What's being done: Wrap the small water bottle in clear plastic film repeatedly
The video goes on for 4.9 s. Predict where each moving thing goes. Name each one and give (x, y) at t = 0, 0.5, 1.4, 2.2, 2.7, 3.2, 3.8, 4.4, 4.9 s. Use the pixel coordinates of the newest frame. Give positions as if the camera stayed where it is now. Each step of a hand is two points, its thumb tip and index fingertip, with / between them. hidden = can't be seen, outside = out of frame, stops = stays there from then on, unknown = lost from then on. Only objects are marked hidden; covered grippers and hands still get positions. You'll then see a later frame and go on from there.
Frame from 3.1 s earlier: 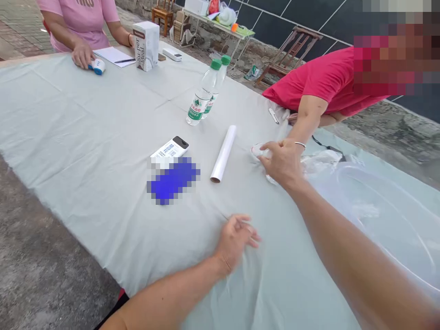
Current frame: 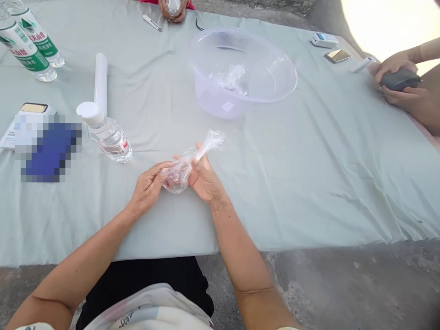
sheet of clear plastic film: (186, 167) (169, 192) (154, 203) (153, 214) (144, 205) (153, 210) (141, 217) (134, 211) (157, 201)
left hand: (167, 168)/(174, 165) (144, 178)/(143, 168) (133, 185)/(136, 191) (148, 177)/(153, 185) (120, 176)/(125, 185) (137, 176)/(137, 189) (129, 181)/(129, 181) (142, 191)/(151, 190) (160, 199)/(153, 173)
right hand: (192, 156)/(188, 147) (178, 168)/(181, 164) (183, 175)/(192, 172) (173, 185)/(171, 171) (195, 175)/(202, 178) (218, 175)/(220, 179) (227, 185)/(226, 188) (155, 172)/(151, 159) (183, 150)/(185, 140)

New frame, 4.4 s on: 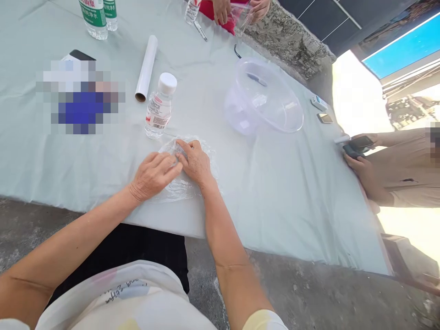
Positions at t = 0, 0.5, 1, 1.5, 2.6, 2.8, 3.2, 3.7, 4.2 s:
small water bottle with red label: (159, 109) (159, 109) (156, 103) (231, 139) (208, 161) (209, 162) (210, 162) (208, 164) (209, 170)
sheet of clear plastic film: (182, 172) (191, 174) (175, 176) stops
left hand: (171, 164)/(177, 166) (178, 179)/(177, 153) (177, 179)/(174, 151) (178, 181)/(171, 147) (175, 144)/(179, 130) (195, 153)/(203, 150) (198, 154)/(201, 144) (197, 152)/(200, 142) (202, 150)/(200, 142)
right hand: (179, 154)/(177, 142) (207, 143)/(209, 136) (144, 114)/(156, 101) (225, 141)/(216, 144) (201, 171)/(220, 153) (202, 171)/(219, 154) (206, 171)/(221, 157) (203, 172)/(220, 159) (215, 190)/(215, 191)

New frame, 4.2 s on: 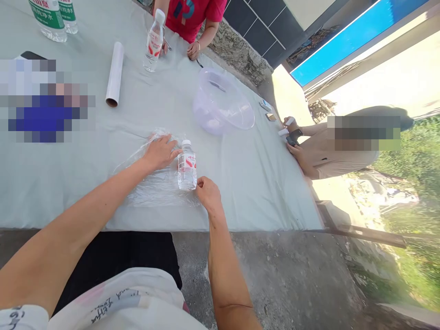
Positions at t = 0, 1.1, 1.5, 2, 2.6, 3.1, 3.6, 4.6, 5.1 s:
small water bottle with red label: (187, 168) (173, 168) (173, 167) (169, 165) (169, 162) (172, 165) (165, 163) (162, 165) (159, 164)
sheet of clear plastic film: (159, 176) (159, 172) (158, 171) (147, 174) (146, 175) (149, 175) (146, 173) (137, 180) (138, 175)
left hand: (178, 150)/(176, 144) (175, 140)/(173, 144) (172, 138)/(171, 135) (158, 130)/(165, 129) (167, 131)/(169, 124) (163, 144)/(171, 141) (172, 138)/(164, 139) (151, 144)/(154, 150) (150, 147)/(157, 142)
right hand: (194, 185)/(194, 186) (188, 184)/(185, 175) (189, 140)/(177, 140) (164, 126)/(159, 127) (167, 162)/(174, 151) (192, 165)/(189, 158) (160, 174)/(168, 158) (157, 176)/(165, 163) (151, 179)/(159, 165)

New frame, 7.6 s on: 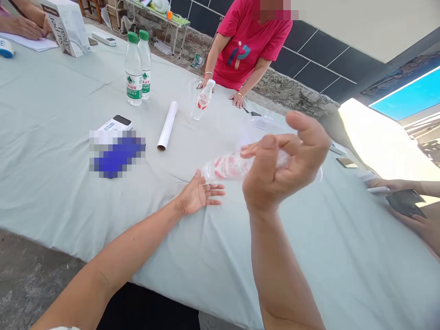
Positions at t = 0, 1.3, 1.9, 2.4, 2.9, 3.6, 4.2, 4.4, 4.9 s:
small water bottle with red label: (234, 166) (234, 89) stops
small water bottle with red label: (203, 100) (202, 99) (186, 171) (56, 207) stops
sheet of clear plastic film: (234, 166) (249, 94) stops
sheet of clear plastic film: hidden hidden hidden hidden (283, 155) (224, 188) (414, 139) (338, 163) (209, 205)
left hand: (204, 169)/(221, 177) (213, 180)/(215, 179) (215, 186)/(216, 184) (213, 185)/(216, 184) (215, 186)/(219, 185) (213, 181)/(206, 176) (201, 181)/(204, 174) (192, 197)/(192, 194) (216, 218)/(204, 219)
right hand: (263, 141)/(271, 127) (203, 88)/(206, 84) (197, 152)/(198, 144) (273, 141)/(270, 140) (293, 143)/(294, 141) (249, 190)/(253, 186) (324, 139)/(312, 148) (309, 143)/(308, 149) (245, 196)/(223, 184)

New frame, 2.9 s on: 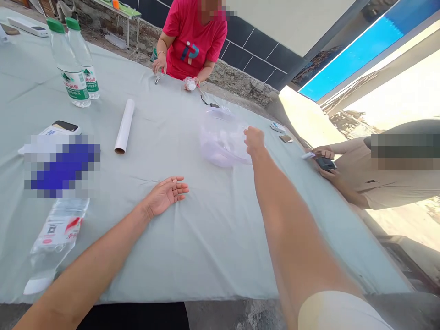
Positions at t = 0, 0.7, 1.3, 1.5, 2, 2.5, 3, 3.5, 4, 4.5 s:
sheet of clear plastic film: (235, 142) (181, 186) (307, 120) (268, 146) (167, 216) (178, 210) (186, 200) (187, 227) (189, 212) (168, 215)
left hand: (179, 182)/(182, 179) (173, 178)/(169, 173) (154, 181)/(158, 173) (150, 198)/(152, 195) (176, 214)/(167, 217) (158, 200)/(150, 204) (138, 184)/(133, 189) (183, 216)/(174, 218) (169, 197)/(166, 207) (123, 188)/(124, 191)
right hand: (240, 130)/(241, 128) (204, 179)/(209, 175) (254, 125)/(249, 133) (247, 129)/(248, 134) (198, 187)/(183, 178) (187, 203)/(188, 202) (204, 201)/(206, 201) (206, 196)/(205, 195) (190, 201)/(187, 203) (198, 197)/(194, 200)

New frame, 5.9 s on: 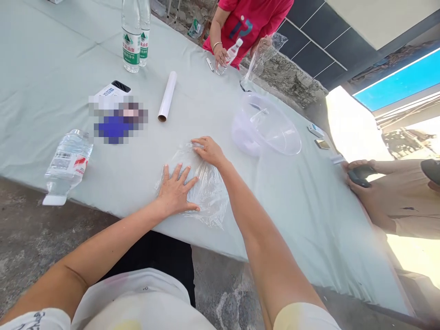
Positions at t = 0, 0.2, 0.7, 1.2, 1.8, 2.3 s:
small water bottle with red label: (69, 165) (69, 165) (69, 165) (190, 153) (219, 188) (219, 188)
left hand: (199, 209)/(196, 178) (200, 211)/(196, 180) (192, 205)/(193, 182) (197, 203)/(198, 176) (198, 203)/(193, 176) (212, 168)/(216, 160)
right hand: (195, 149)/(191, 143) (202, 132)/(201, 124) (64, 157)/(41, 154) (183, 163)/(191, 163) (237, 190)/(233, 189) (228, 198)/(226, 204)

